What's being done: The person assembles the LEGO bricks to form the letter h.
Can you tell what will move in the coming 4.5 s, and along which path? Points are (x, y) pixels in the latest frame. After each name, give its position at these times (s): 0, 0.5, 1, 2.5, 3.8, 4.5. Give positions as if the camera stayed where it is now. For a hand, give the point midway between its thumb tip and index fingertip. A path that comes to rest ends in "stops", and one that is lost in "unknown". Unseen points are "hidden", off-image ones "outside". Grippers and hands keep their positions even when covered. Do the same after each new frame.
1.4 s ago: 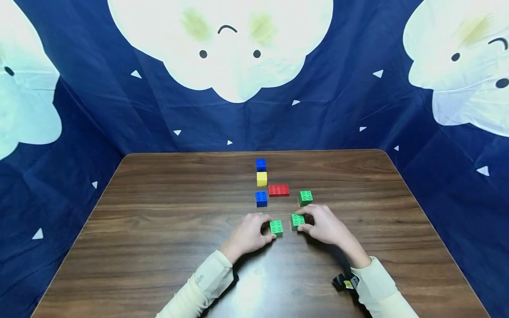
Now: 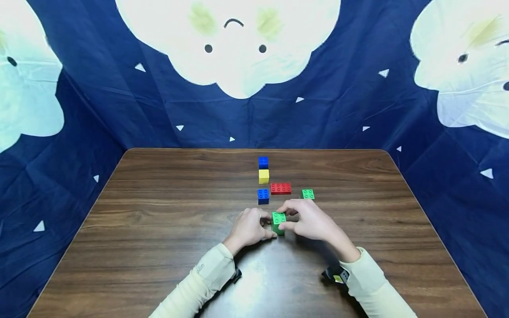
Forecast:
green square brick: (278, 231) (278, 231) (278, 231) (251, 222) hidden (221, 205)
green square brick: (278, 220) (278, 221) (279, 221) (251, 213) (221, 194) (221, 194)
left hand: (269, 230) (269, 230) (269, 230) (242, 223) (229, 177) (258, 199)
right hand: (271, 222) (271, 222) (270, 222) (291, 195) (298, 197) (297, 199)

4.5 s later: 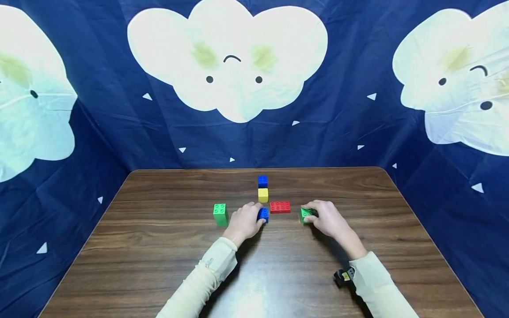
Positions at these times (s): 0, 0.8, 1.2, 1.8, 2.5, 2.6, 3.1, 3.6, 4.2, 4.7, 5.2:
green square brick: (306, 215) (306, 215) (306, 215) (306, 214) (288, 218) (284, 222) (281, 229) stops
blue square brick: (264, 215) (279, 234) (279, 236) (279, 236) (279, 236) (279, 236) (282, 241) (282, 242) (281, 241) (281, 242) (277, 240)
left hand: (258, 215) (275, 236) (275, 238) (274, 240) (274, 241) (274, 241) (273, 241) (273, 241) (273, 242) (272, 241) (256, 227)
right hand: (296, 215) (296, 214) (295, 214) (296, 214) (278, 219) (275, 223) (271, 230) (270, 230) (269, 231) (268, 232) (273, 232)

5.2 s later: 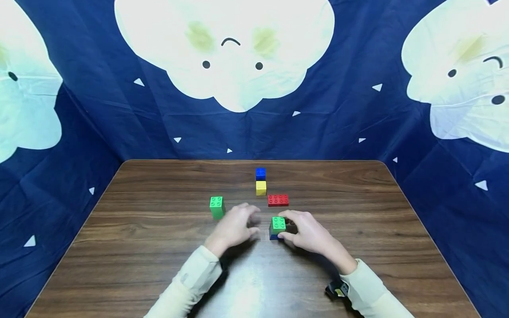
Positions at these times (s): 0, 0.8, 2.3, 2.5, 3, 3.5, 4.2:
green square brick: (218, 215) (220, 215) (268, 232) stops
green square brick: (216, 204) (217, 205) (267, 222) stops
green square brick: (278, 224) (278, 224) (298, 222) stops
blue square brick: (275, 236) (274, 237) (293, 234) stops
left hand: (254, 222) (212, 205) (262, 223) (262, 224) stops
right hand: (271, 227) (270, 229) (289, 226) (288, 225) (298, 190) (274, 179) (269, 201)

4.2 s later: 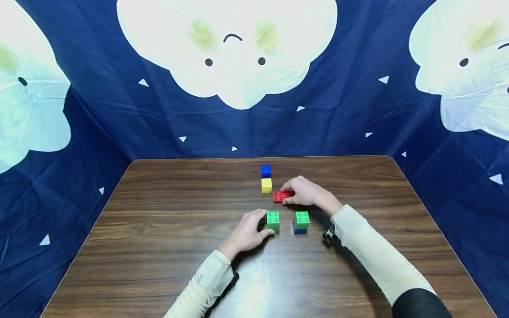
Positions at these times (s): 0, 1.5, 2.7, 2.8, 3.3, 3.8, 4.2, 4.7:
green square brick: (274, 229) (284, 231) stops
green square brick: (273, 219) (284, 224) stops
long red brick: (282, 197) (289, 212) (291, 215) stops
left hand: (267, 225) (278, 226) stops
right hand: (275, 198) (281, 214) (282, 219) (282, 219) (287, 220) (287, 221) (283, 220) (294, 229)

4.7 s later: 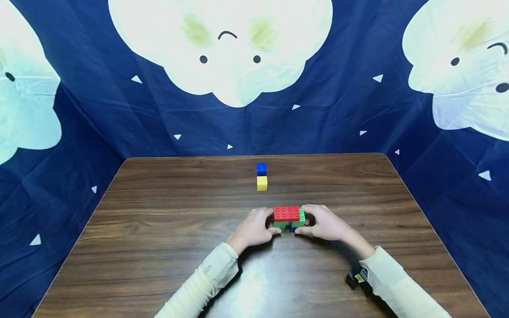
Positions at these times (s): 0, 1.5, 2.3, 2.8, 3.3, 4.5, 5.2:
green square brick: (280, 229) (289, 216) stops
green square brick: (280, 224) (291, 210) stops
green square brick: (301, 219) (303, 208) stops
blue square brick: (293, 230) (296, 217) stops
long red brick: (286, 214) (306, 200) stops
yellow square brick: (262, 183) (264, 184) (281, 183) (285, 194) stops
left hand: (273, 224) (256, 183) (277, 185) (280, 196) (281, 198) stops
right hand: (289, 227) (290, 215) stops

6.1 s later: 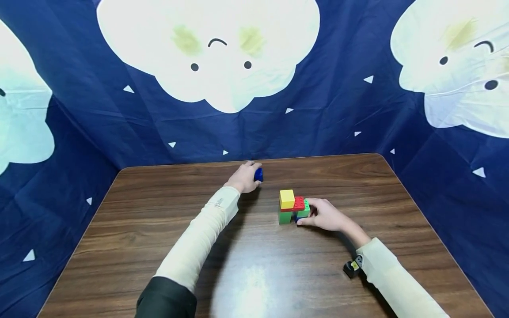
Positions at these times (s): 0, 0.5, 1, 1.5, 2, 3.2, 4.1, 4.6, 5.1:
blue square brick: (258, 175) (260, 176) (264, 171) (280, 181) (288, 187) stops
left hand: (254, 172) (254, 175) (261, 169) (276, 180) (285, 188) (286, 196) (283, 195) (277, 207) (276, 208)
right hand: (290, 217) (291, 218) (291, 218) (291, 218) (291, 218) (292, 218) (291, 215) (299, 207) (299, 208)

